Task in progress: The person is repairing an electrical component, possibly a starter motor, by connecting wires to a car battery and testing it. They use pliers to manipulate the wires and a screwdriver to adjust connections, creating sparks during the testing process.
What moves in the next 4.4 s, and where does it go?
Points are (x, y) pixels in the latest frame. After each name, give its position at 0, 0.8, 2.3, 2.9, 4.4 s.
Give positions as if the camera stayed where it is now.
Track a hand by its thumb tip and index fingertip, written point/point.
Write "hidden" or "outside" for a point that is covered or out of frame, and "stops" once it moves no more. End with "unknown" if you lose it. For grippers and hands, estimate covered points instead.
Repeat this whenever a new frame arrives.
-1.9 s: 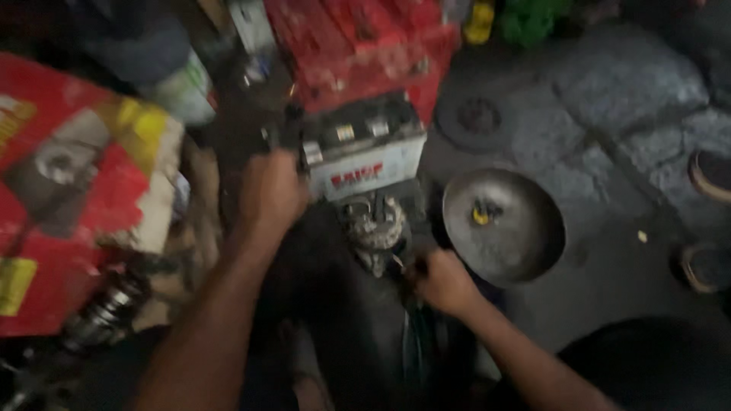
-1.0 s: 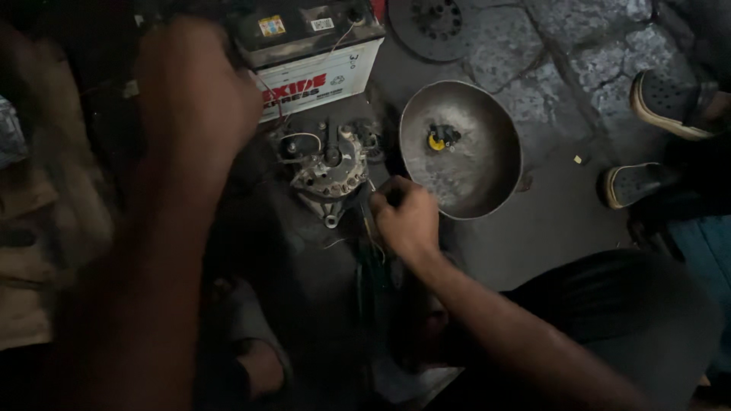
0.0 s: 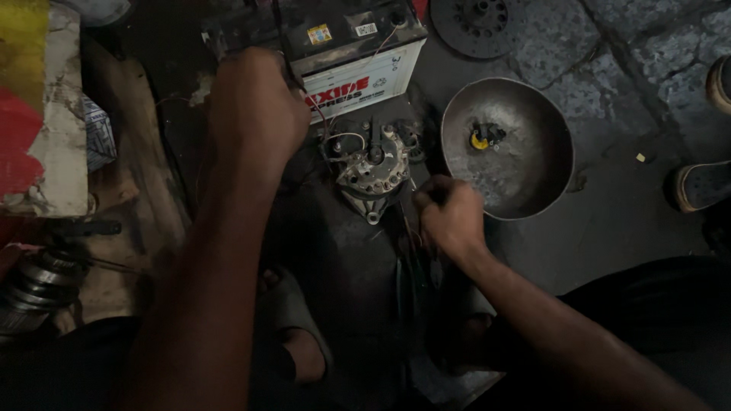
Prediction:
short white wire: (413, 185) (396, 198) (403, 192) (392, 189) (410, 169)
right hand: (422, 196)/(419, 198) (408, 213)/(408, 212) (411, 206)/(409, 202) (400, 204)/(399, 199) (418, 176)/(420, 180)

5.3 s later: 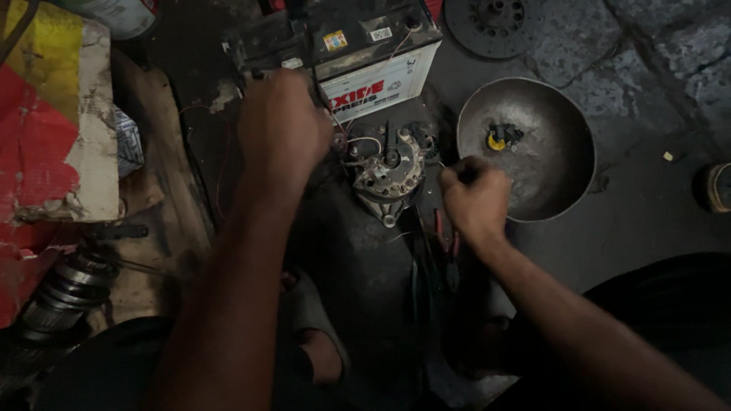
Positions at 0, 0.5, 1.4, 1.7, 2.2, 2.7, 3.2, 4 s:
test lamp probe with bulb: (308, 66) (258, 75) (196, 65) (295, 97) (342, 79) (342, 59) (255, 56) (303, 42)
short white wire: (443, 166) (431, 173) (422, 207) (416, 207) hidden hidden hidden hidden
left hand: (319, 115)/(305, 102) (310, 115)/(296, 103) (274, 88)/(259, 86) (316, 106)/(306, 94) (354, 131)/(344, 115) (326, 107)/(316, 102) (269, 68)/(257, 63) (310, 84)/(305, 90)
right hand: (450, 173)/(451, 171) (445, 187)/(443, 195) (432, 216)/(436, 237) (429, 220)/(430, 237) (429, 242)/(423, 236) (417, 257)/(403, 239) (414, 264)/(395, 238) (411, 252)/(405, 235)

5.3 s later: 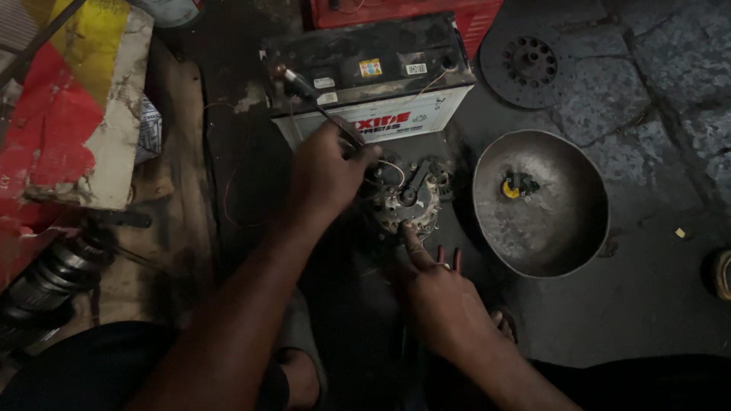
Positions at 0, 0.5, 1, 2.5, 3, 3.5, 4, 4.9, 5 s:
test lamp probe with bulb: (323, 112) (348, 118) (350, 116) (352, 115) (357, 113) (356, 114) (357, 112) (354, 106) (348, 102)
short white wire: hidden hidden hidden (464, 178) (447, 190) (447, 183) hidden hidden hidden
left hand: (379, 152)/(364, 143) (386, 160)/(372, 149) (387, 160)/(373, 149) (386, 162)/(367, 142) (391, 158)/(374, 133) (389, 159)/(372, 141) (390, 157)/(373, 131) (384, 135)/(368, 117) (378, 128)/(362, 111)
right hand: (408, 296)/(393, 253) (408, 296)/(395, 252) (415, 295)/(397, 264) (471, 189)/(470, 185) (458, 195)/(464, 190) (454, 196)/(461, 186) (482, 221)/(480, 207) (473, 209)/(476, 201) (496, 222)/(500, 196)

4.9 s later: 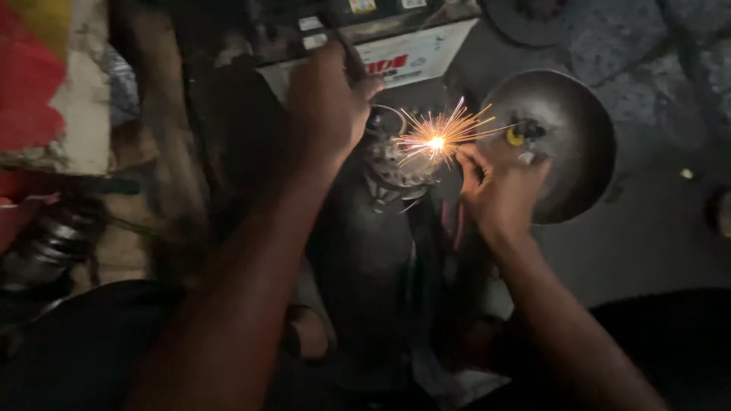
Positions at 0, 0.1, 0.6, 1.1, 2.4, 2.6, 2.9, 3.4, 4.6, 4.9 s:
test lamp probe with bulb: (346, 48) (338, 44) (335, 44) (355, 40) (346, 19) (366, 16) (366, 20) (352, 19) (342, 10) (349, 22)
short white wire: hidden hidden hidden (456, 143) hidden hidden (465, 149) (461, 137) (483, 153) (488, 157)
left hand: (381, 79)/(363, 61) (374, 72)/(355, 53) (377, 70)/(352, 46) (389, 78)/(372, 59) (393, 49)/(372, 29) (402, 52)/(383, 28) (402, 51)/(381, 26) (391, 51)/(362, 18) (380, 37)/(356, 14) (387, 39)/(357, 13)
right hand: (477, 157)/(480, 149) (501, 170)/(506, 142) (487, 157)/(502, 143) (491, 173)/(484, 150) (503, 156)/(499, 141) (487, 163)/(485, 142) (491, 152)/(486, 142) (499, 158)/(498, 140) (542, 143)/(548, 123) (504, 153)/(508, 132)

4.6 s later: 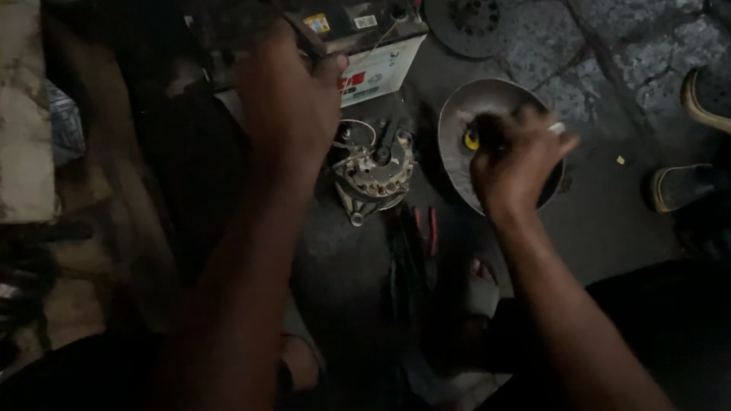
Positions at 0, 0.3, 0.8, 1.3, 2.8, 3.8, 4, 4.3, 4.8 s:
test lamp probe with bulb: (302, 32) (310, 43) (309, 45) (270, 35) hidden (269, 80) (273, 81) (283, 77) (282, 77)
short white wire: (448, 159) (454, 162) (450, 147) (445, 132) (425, 228) (415, 243) stops
left hand: (342, 56)/(316, 35) (349, 57)/(317, 34) (345, 58)/(317, 39) (320, 64)/(289, 51) (317, 36)/(298, 51) (261, 114)/(241, 103) (263, 117)/(242, 106) (267, 116)/(248, 104) (273, 115)/(254, 103)
right hand: (501, 144)/(503, 125) (468, 157)/(469, 136) (463, 167)/(466, 158) (451, 137)/(452, 137) (459, 295)/(452, 277) (454, 293)/(456, 294) (457, 294)/(458, 292) (453, 292)/(427, 271) (457, 297)/(463, 297)

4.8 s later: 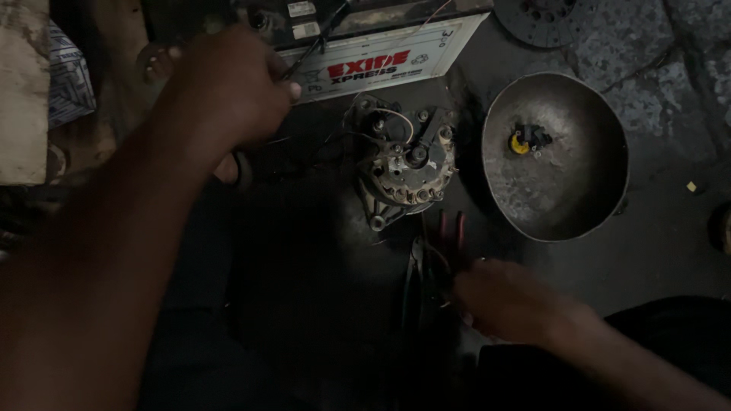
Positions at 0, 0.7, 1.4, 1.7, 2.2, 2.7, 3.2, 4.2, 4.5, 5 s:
short white wire: (437, 253) (454, 241) (440, 238) (440, 237) (437, 238) (435, 253) (434, 249) (434, 234) (421, 218) (408, 217)
right hand: (474, 317)/(481, 318) (426, 294)/(448, 286) (445, 270)/(450, 268) (447, 271)/(445, 265) (445, 269)/(454, 275) (416, 273)/(424, 263) (421, 263)/(419, 241) (413, 249)/(412, 266) (422, 240)/(419, 243) (426, 246)/(425, 243)

